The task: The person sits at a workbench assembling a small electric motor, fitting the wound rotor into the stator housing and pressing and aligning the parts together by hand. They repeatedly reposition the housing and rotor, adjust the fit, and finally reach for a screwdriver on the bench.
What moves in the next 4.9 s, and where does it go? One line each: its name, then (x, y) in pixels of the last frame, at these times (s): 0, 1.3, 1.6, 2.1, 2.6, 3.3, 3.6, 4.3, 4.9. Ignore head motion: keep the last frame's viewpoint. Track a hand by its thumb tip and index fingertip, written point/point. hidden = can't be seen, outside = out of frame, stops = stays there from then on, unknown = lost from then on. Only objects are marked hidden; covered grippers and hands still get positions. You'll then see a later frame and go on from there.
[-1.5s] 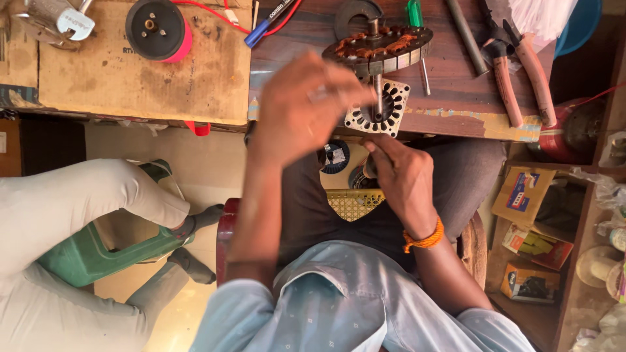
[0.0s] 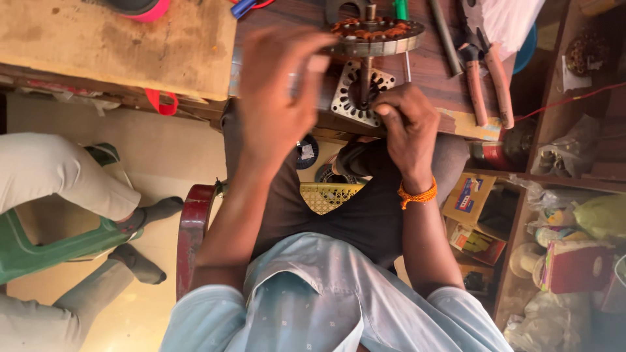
thin copper wire: (370, 106) (377, 48) (371, 49) (366, 55) (372, 60) (371, 70) (364, 122) (362, 134) (360, 139)
left hand: (316, 60)/(322, 42) (370, 83)/(372, 69) (369, 95)/(367, 78) (363, 118)/(359, 117) (366, 123)/(361, 102) (368, 142)/(364, 134) (365, 141)/(360, 139) (356, 153)/(350, 158) (350, 157)/(346, 159)
right hand: (378, 99)/(382, 102) (401, 15)/(406, 26) (388, 8)/(399, 6) outside/(385, 1) outside/(410, 12) outside/(389, 0) (391, 6)/(391, 4) (384, 78)/(401, 42) (378, 66)/(381, 36)

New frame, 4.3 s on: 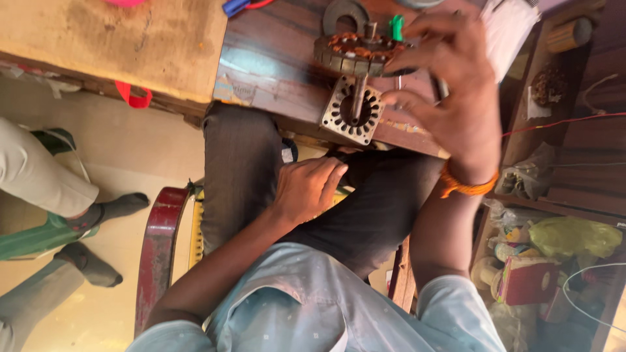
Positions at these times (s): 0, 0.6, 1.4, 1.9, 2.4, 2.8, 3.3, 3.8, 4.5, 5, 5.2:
thin copper wire: (350, 149) (347, 153) (342, 172) (341, 151) (363, 142) (360, 143) (380, 94) (399, 84) (377, 68) (370, 71) (370, 74)
left hand: (343, 168)/(336, 172) (336, 172)/(331, 173) (335, 190)/(325, 196) (319, 175)/(316, 184) (311, 156)/(318, 87) (353, 141)/(350, 132) (362, 102)/(358, 94) (382, 104)/(379, 84) (361, 101)/(370, 84) (354, 100)/(367, 100) (352, 102)/(366, 102)
right hand: (382, 99)/(404, 66) (374, 84)/(381, 56) (391, 82)/(416, 60) (369, 133)/(372, 120) (373, 145)/(373, 136) (365, 142)/(369, 132) (395, 81)/(407, 83) (413, 72)/(424, 75) (389, 41)/(405, 37) (406, 33)/(394, 25) (396, 42)/(388, 31)

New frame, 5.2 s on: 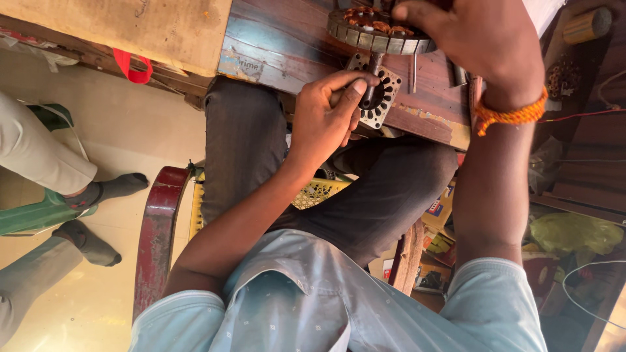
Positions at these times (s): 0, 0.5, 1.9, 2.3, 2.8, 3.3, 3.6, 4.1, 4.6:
thin copper wire: (384, 53) (373, 77) (382, 105) (391, 120) (408, 54) (389, 46) stops
left hand: (363, 83)/(378, 84) (355, 98)/(369, 98) (376, 105)/(373, 93) (378, 118)/(392, 74) (382, 81)/(383, 76) (377, 83)/(391, 76) (371, 86)/(394, 75) (370, 91)/(387, 71) (381, 105)/(395, 74)
right hand: (415, 19)/(407, 5) (392, 64)/(405, 27) (385, 126)/(390, 110) (397, 118)/(403, 114) (428, 16)/(435, 19) outside outside (413, 1)/(403, 3) outside

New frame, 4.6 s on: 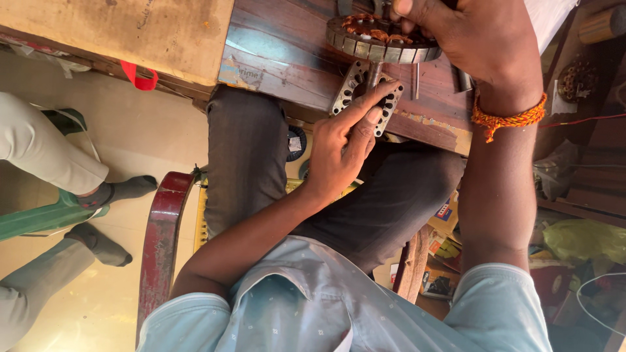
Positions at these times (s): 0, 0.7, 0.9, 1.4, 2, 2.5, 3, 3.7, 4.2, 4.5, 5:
thin copper wire: (386, 56) (380, 68) (378, 78) (373, 90) (369, 98) (366, 119) (360, 153) (367, 137) (396, 101) (401, 86) (412, 57)
left hand: (379, 113)/(394, 82) (371, 124)/(386, 100) (370, 132)/(385, 113) (354, 123)/(372, 112) (356, 131)/(375, 122) (346, 148)/(360, 139) (349, 189)/(361, 176) (341, 162)/(355, 148) (355, 116)/(373, 99) (384, 118)/(388, 74) (384, 116)/(390, 72)
right hand: outside/(406, 7) (410, 16)/(402, 12) (400, 12)/(404, 5) (391, 70)/(403, 38) (389, 69)/(399, 33) (392, 69)/(399, 30) (385, 75)/(398, 34) (379, 127)/(386, 120) (428, 76)/(436, 81) (424, 62)/(428, 76) (436, 9)/(439, 17)

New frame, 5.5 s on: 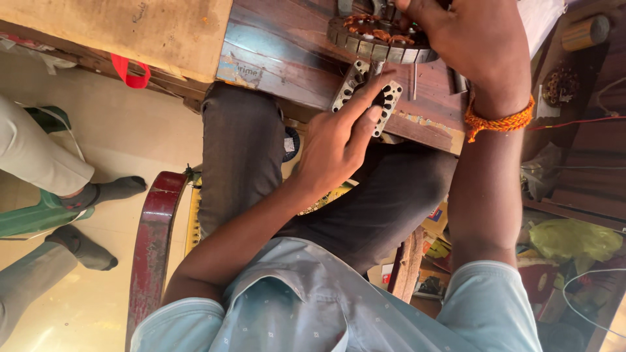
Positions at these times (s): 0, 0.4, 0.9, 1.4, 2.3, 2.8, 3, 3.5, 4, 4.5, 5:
thin copper wire: (390, 50) (382, 75) (377, 99) (369, 154) (386, 124) (408, 85) (409, 67) (392, 46) (389, 54) (384, 66) (377, 79)
left hand: (380, 111)/(387, 73) (370, 121)/(387, 110) (375, 130)/(386, 119) (371, 184)/(382, 184) (356, 112)/(372, 94) (385, 122)/(384, 94) (377, 97)/(383, 85) (374, 98)/(392, 85) (367, 97)/(396, 85) (367, 117)/(390, 97) (350, 117)/(374, 108)
right hand: (415, 3)/(408, 3) (402, 10)/(412, 8) (397, 75)/(405, 37) (387, 71)/(396, 36) (392, 143)/(401, 141) (434, 71)/(442, 68) (435, 32)/(444, 36) (420, 5)/(431, 5) (402, 2)/(421, 10) (405, 17)/(417, 16) (397, 24)/(408, 13)

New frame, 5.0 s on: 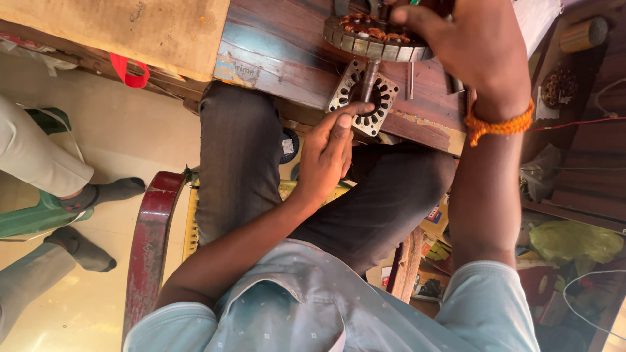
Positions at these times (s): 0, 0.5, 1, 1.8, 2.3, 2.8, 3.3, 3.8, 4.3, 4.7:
thin copper wire: (375, 78) (365, 90) (355, 124) (350, 137) (374, 132) (383, 141) (408, 115) (405, 64) (390, 51) (386, 50)
left hand: (347, 116)/(372, 107) (344, 119)/(368, 115) (328, 150)/(346, 148) (328, 171)/(338, 161) (365, 148)/(369, 116) (392, 137)/(397, 124) (378, 125)/(387, 114) (376, 104)/(387, 91) (357, 102)/(364, 85) (356, 109)/(362, 92)
right hand: (393, 23)/(405, 12) (400, 71)/(405, 38) (388, 64)/(397, 35) (376, 120)/(367, 108) (375, 135)/(380, 132) (366, 162)/(374, 152) (426, 110)/(426, 109) (433, 31)/(433, 37) (416, 12)/(427, 19) (397, 4)/(407, 10)

